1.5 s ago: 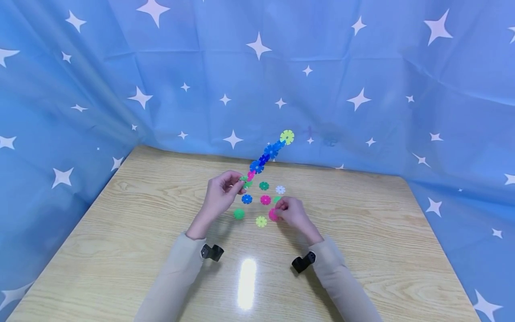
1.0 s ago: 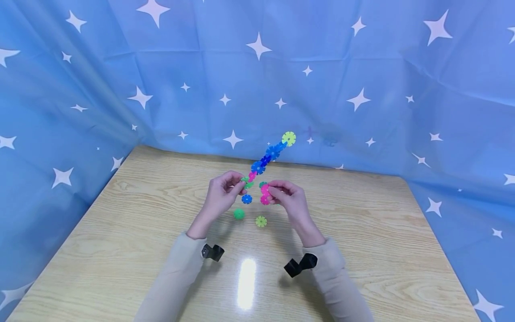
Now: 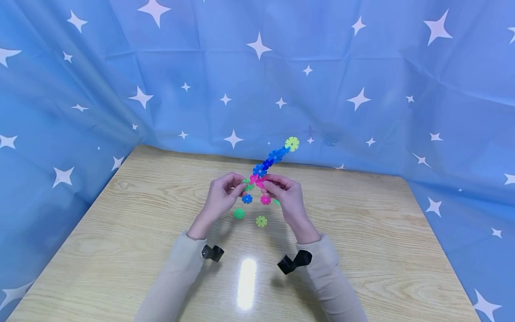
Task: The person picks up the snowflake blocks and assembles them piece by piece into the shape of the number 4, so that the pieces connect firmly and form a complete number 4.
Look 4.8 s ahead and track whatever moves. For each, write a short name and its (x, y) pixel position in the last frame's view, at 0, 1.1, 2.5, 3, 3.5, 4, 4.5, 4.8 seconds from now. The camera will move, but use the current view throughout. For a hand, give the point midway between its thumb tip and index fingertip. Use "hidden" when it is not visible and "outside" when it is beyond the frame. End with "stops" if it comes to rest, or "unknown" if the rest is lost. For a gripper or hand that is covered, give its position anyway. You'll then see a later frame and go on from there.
multicolored snowflake block assembly: (268, 164) (265, 163) (252, 161) (252, 161) (252, 162) (255, 164) stops
pink snowflake block: (261, 182) (257, 183) (242, 181) (242, 180) (242, 181) (243, 183) stops
pink snowflake block: (266, 199) (266, 199) (265, 198) (265, 198) (260, 192) (256, 185) stops
left hand: (252, 185) (250, 185) (236, 181) (235, 180) (235, 180) stops
right hand: (270, 181) (264, 182) (271, 199) (271, 200) (268, 190) (266, 183) stops

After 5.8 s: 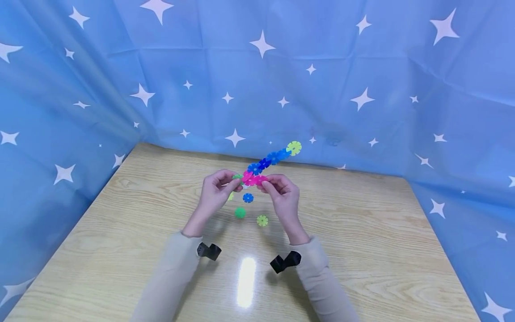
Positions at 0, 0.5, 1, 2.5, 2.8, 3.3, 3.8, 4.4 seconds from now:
multicolored snowflake block assembly: (263, 164) (258, 165) (247, 161) stops
pink snowflake block: (252, 182) (248, 182) (237, 180) (231, 176) stops
pink snowflake block: (260, 181) (256, 181) (245, 179) (239, 175) stops
light green snowflake block: hidden hidden hidden (261, 185) (254, 179) stops
left hand: (246, 181) (258, 185) (247, 181) (242, 177) (243, 177) stops

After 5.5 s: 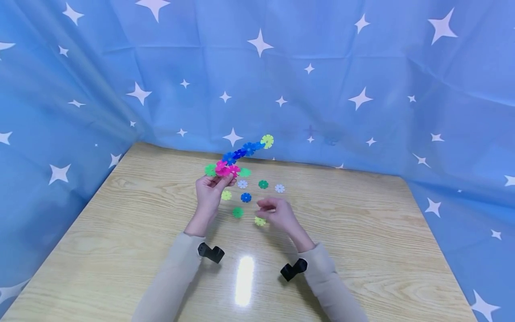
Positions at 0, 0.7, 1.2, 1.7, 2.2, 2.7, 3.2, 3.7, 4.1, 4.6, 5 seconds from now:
multicolored snowflake block assembly: (239, 155) (237, 153) (239, 155) (241, 156) (242, 159) (243, 156) (234, 153) stops
yellow snowflake block: (260, 221) (262, 219) (261, 192) (258, 174) (256, 177) (260, 174) (252, 170) stops
light green snowflake block: (237, 213) (237, 213) (237, 213) (237, 213) (237, 213) (237, 213) (237, 213) (237, 213) (237, 212) (240, 214) (257, 188)
right hand: (263, 209) (267, 222) (271, 192) (270, 174) (268, 177) (270, 174) (270, 173) (249, 203) (241, 211) (247, 211) (265, 186)

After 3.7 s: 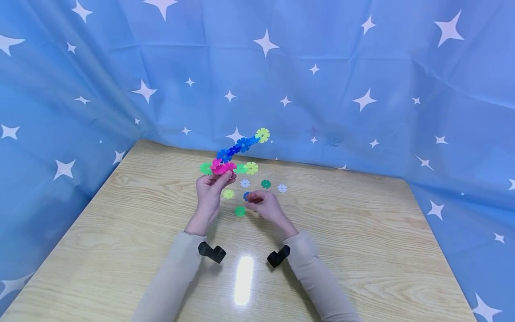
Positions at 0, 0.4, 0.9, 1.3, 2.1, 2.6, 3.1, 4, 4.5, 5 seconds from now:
multicolored snowflake block assembly: (233, 150) (234, 150) (234, 151) (235, 152) (238, 153) (237, 154) (237, 153) (236, 154) (226, 160) (227, 158)
pink snowflake block: (222, 169) (223, 169) (223, 169) (225, 170) (226, 171) (226, 171) (226, 171) (224, 172) (215, 179) (216, 177)
pink snowflake block: (230, 167) (230, 167) (231, 167) (232, 169) (234, 169) (233, 169) (233, 170) (231, 171) (222, 177) (224, 175)
light green snowflake block: (241, 169) (242, 169) (241, 169) (242, 170) (244, 171) (244, 172) (244, 171) (241, 172) (234, 177) (234, 176)
light green snowflake block: (240, 211) (240, 210) (243, 213) (261, 186) (266, 170) (266, 169) (265, 169) (264, 170) (256, 174) (258, 175)
left hand: (236, 171) (236, 171) (236, 171) (237, 172) (239, 173) (239, 173) (239, 173) (243, 175) (249, 177) (251, 177)
right hand: (252, 202) (244, 210) (249, 210) (268, 185) (275, 170) (274, 168) (271, 167) (270, 169) (263, 173) (264, 174)

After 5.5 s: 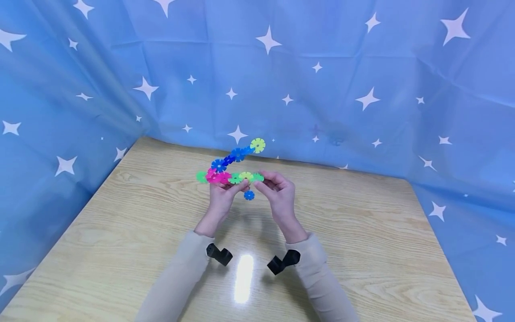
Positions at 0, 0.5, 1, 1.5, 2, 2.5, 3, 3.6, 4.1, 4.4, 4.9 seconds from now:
multicolored snowflake block assembly: (229, 160) (198, 152) (193, 153) (196, 153) (198, 154) (206, 154) (215, 154) (219, 155) (227, 154) (233, 145) (233, 155)
pink snowflake block: (218, 179) (189, 172) (184, 173) (186, 172) (189, 173) (196, 172) (204, 173) (208, 174) (216, 172) (221, 164) (223, 175)
pink snowflake block: (225, 178) (197, 170) (192, 171) (194, 171) (197, 171) (204, 171) (211, 171) (216, 173) (223, 171) (228, 163) (230, 174)
light green snowflake block: (236, 179) (209, 169) (203, 170) (206, 170) (208, 170) (215, 171) (222, 171) (227, 174) (233, 172) (240, 165) (242, 173)
yellow snowflake block: (246, 177) (218, 166) (213, 167) (216, 167) (217, 167) (224, 169) (232, 170) (237, 172) (244, 170) (250, 164) (252, 171)
light green snowflake block: (257, 178) (230, 167) (224, 167) (227, 168) (229, 168) (236, 169) (244, 172) (247, 175) (254, 172) (261, 167) (262, 171)
yellow snowflake block: (230, 192) (230, 192) (229, 192) (228, 194) (232, 195) (253, 177) (257, 172) (258, 175) (265, 172) (272, 166) (272, 170)
left hand: (252, 178) (225, 169) (220, 170) (222, 170) (224, 170) (230, 173) (237, 177) (244, 176) (251, 173) stops
right hand: (262, 178) (246, 178) (232, 192) (237, 197) (240, 192) (263, 179) (267, 173) (269, 178) (274, 176) (282, 168) (281, 170)

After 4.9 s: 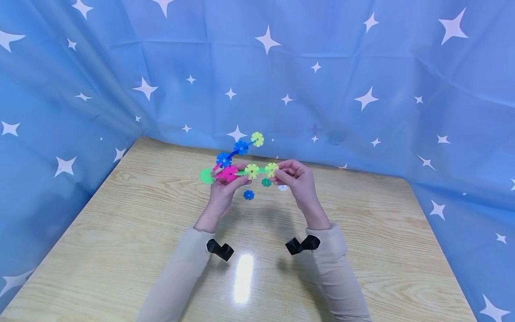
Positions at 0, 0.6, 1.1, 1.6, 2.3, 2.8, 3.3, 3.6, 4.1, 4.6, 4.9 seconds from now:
multicolored snowflake block assembly: (233, 155) (230, 161) (231, 164) (231, 163) (230, 164) (233, 164) (234, 165) (233, 166) stops
white snowflake block: (283, 187) (283, 187) (282, 186) (281, 187) (273, 191) (263, 186) (260, 184) stops
right hand: (281, 170) (283, 168) (290, 184) (289, 189) (282, 192) (271, 189) (268, 189) (267, 188) stops

